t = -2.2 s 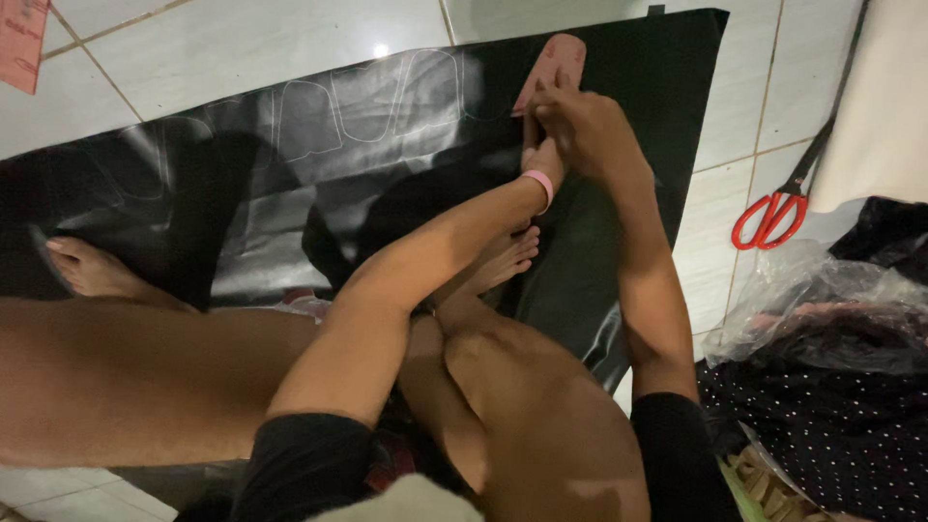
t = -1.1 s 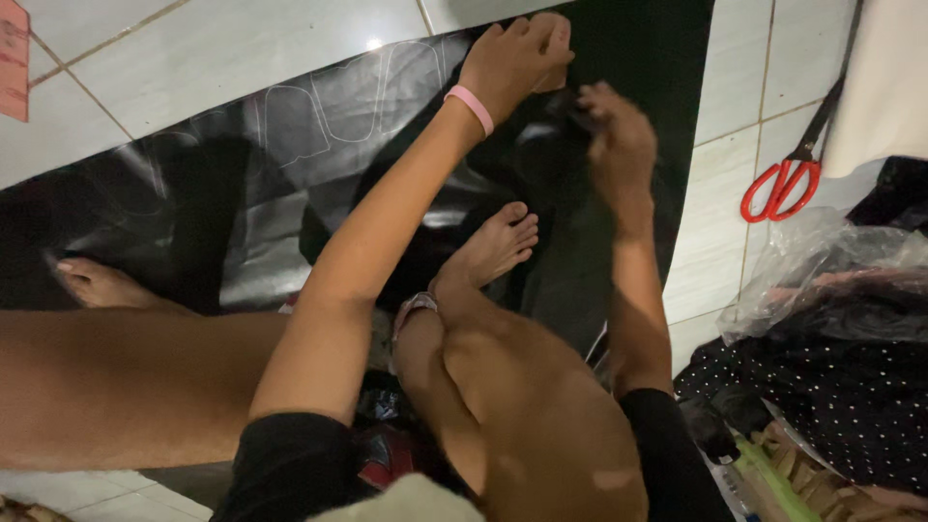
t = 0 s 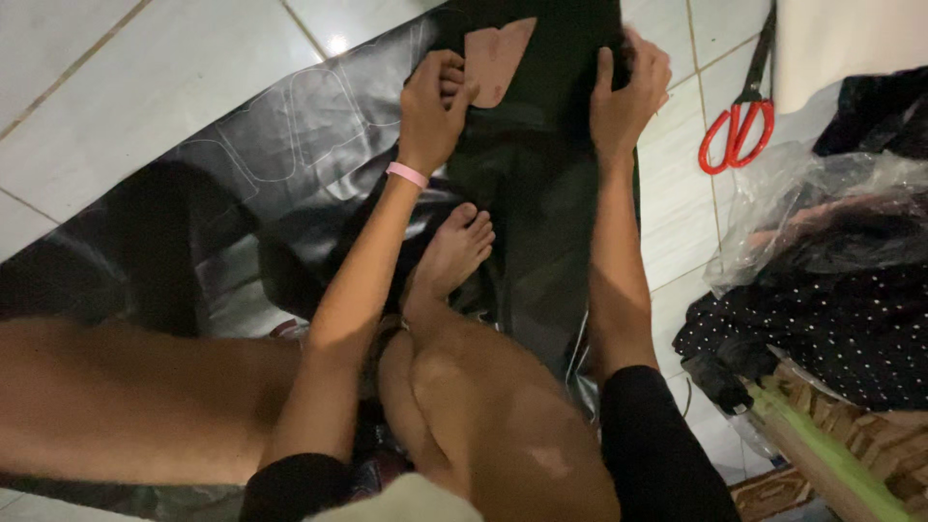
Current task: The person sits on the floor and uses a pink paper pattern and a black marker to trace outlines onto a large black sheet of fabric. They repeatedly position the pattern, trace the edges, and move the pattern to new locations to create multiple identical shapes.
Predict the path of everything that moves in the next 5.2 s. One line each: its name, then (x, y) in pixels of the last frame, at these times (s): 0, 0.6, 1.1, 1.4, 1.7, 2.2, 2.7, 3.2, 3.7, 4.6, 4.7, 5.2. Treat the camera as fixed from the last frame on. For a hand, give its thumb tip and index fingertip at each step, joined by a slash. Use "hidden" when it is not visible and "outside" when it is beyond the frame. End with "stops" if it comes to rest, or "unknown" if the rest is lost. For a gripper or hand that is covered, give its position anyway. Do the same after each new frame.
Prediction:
small tapered pink paper pattern: (496, 61) (496, 53) (502, 52) (501, 49) (503, 50) (498, 30) (505, 17) (508, 16) (509, 16) (515, 19) (516, 20) (503, 28)
thin marking pen: hidden hidden hidden hidden hidden hidden hidden hidden hidden (498, 66) (499, 63) outside
left hand: (474, 80)/(461, 62) (475, 75)/(462, 59) (478, 74)/(466, 57) (477, 72)/(466, 53) (477, 71)/(466, 53) (478, 61)/(466, 40) (444, 64)/(451, 34) (455, 74)/(476, 41) (452, 78)/(477, 40) (515, 82)/(528, 59) (517, 80)/(526, 61) (512, 70)/(539, 45)
right hand: (602, 51)/(628, 28) (622, 56)/(627, 39) (626, 46)/(627, 40) (620, 28)/(626, 15) (628, 11)/(631, 2) (640, 5)/outside (507, 57)/outside (511, 54)/outside (510, 58)/outside (525, 78)/(506, 58) (530, 79)/(507, 55) (501, 24)/outside

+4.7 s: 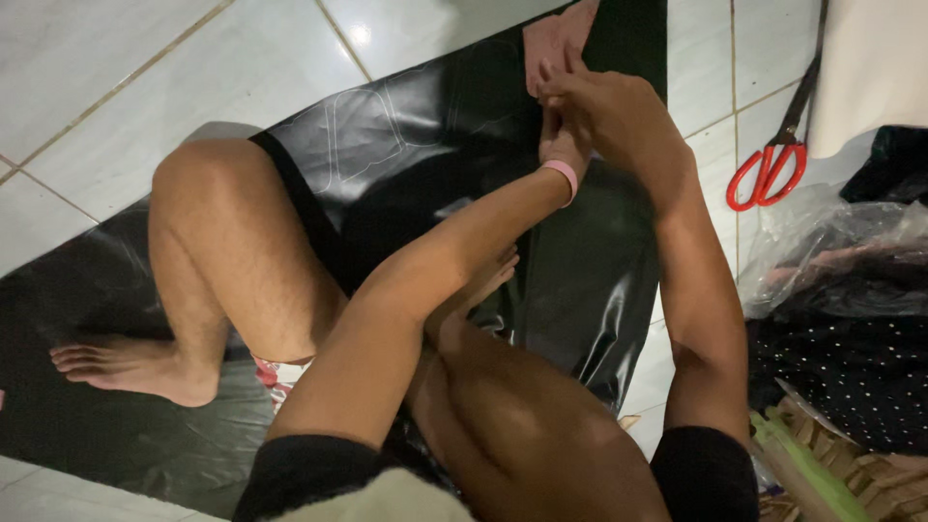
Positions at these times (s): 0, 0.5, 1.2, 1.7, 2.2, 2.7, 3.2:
small tapered pink paper pattern: (555, 45) (543, 54) (555, 35) (567, 58) (548, 45) (615, 54) (614, 52)
thin marking pen: (542, 97) (541, 22) (599, 58) (568, 109) hidden hidden hidden
left hand: (551, 103)/(561, 85) (548, 95)/(577, 73) (552, 73)/(563, 34) (537, 66)/(556, 51) (541, 14)/(521, 38) (573, 49)/(583, 15) (551, 60)/(593, 31)
right hand: (571, 114)/(551, 91) (551, 64)/(558, 29) (623, 90)/(605, 64) (587, 120)/(573, 109) (665, 106)/(655, 105) (622, 67)/(660, 35) (615, 67)/(655, 39)

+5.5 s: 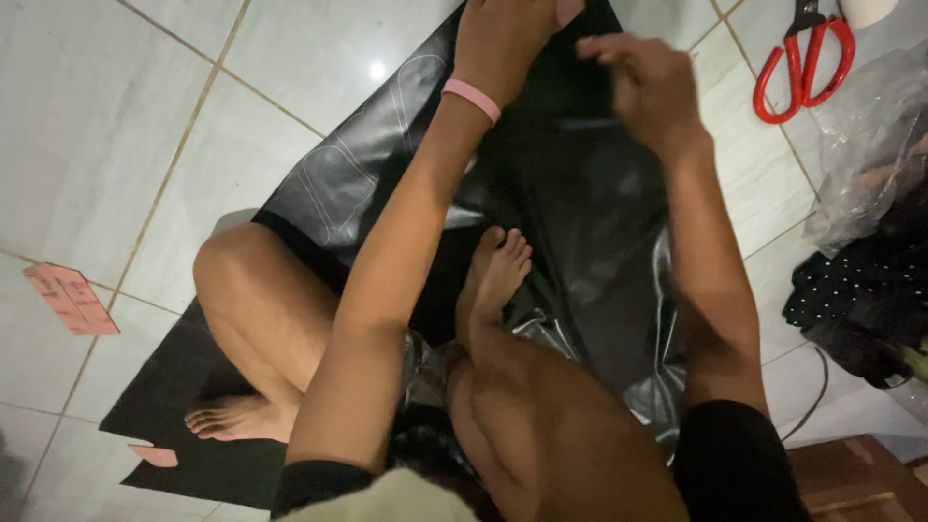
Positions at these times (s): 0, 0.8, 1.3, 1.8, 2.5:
small tapered pink paper pattern: (568, 10) (293, 283) (146, 428) (306, 371) (226, 409)
right hand: (614, 52)/(589, 51) (515, 103)/(506, 83) (371, 192)/(339, 166) (286, 300)/(240, 296) (182, 385)/(147, 392)

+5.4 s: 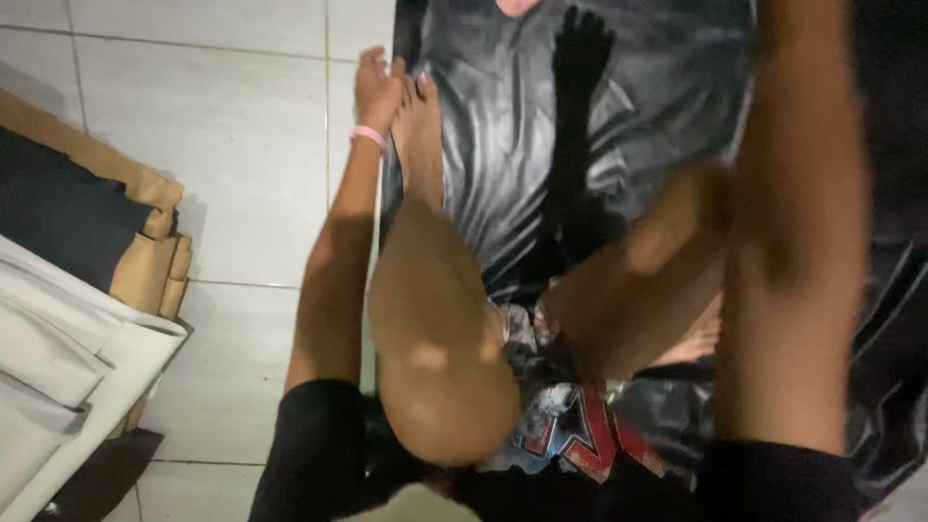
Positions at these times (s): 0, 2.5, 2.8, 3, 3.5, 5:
left hand: (398, 57)/(380, 46) outside outside outside outside outside

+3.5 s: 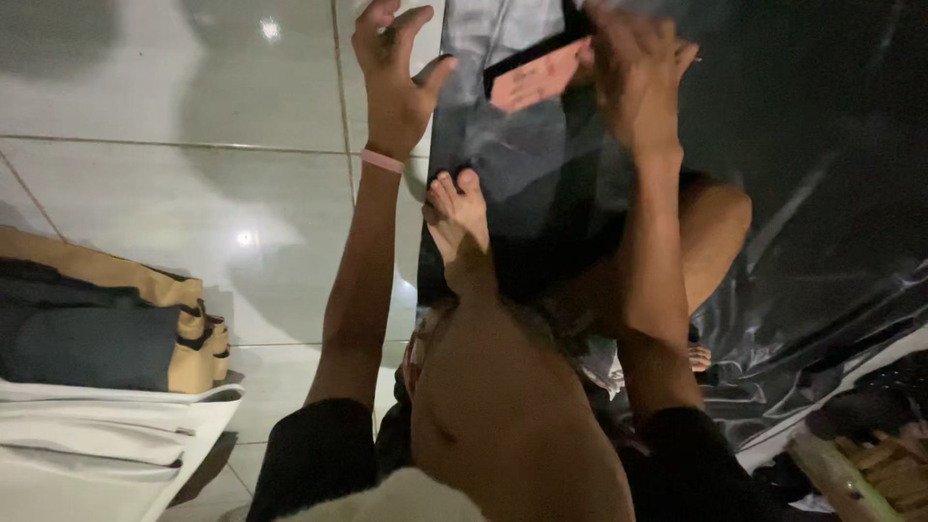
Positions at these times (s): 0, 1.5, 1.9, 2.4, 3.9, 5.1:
long pink paper pattern with slit: (542, 75) (491, 77) (481, 70) (485, 47) (478, 45) (490, 1)
left hand: (450, 65)/(424, 25) (445, 43)/(436, 52) (444, 52)/(436, 57) (439, 54)/(441, 16) (433, 67)/(446, 17) (483, 55)/outside
right hand: (588, 61)/(594, 19) (482, 112)/(532, 58) (473, 104)/(522, 48) (473, 102)/(521, 45) (470, 93)/(514, 33) (505, 75)/(534, 24)

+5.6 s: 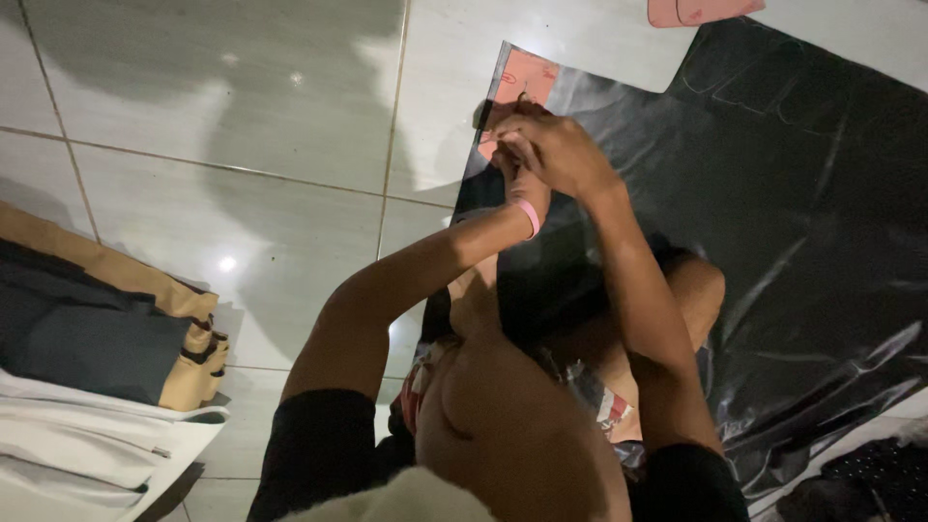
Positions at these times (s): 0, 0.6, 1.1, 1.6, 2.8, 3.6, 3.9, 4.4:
thin marking pen: (493, 139) (527, 51) (570, 88) (502, 167) (536, 154) (514, 144) (514, 146) (520, 129)
left hand: (497, 154)/(501, 151) (487, 144)/(520, 113) (513, 126)/(526, 101) (507, 123)/(537, 96) (503, 141)/(517, 55) stops
right hand: (501, 140)/(497, 129) (553, 70)/(532, 56) (585, 114)/(581, 94) (516, 197)/(503, 175) (556, 162)/(548, 156) (531, 150)/(522, 141) (528, 152)/(522, 145) (537, 137)/(531, 129)

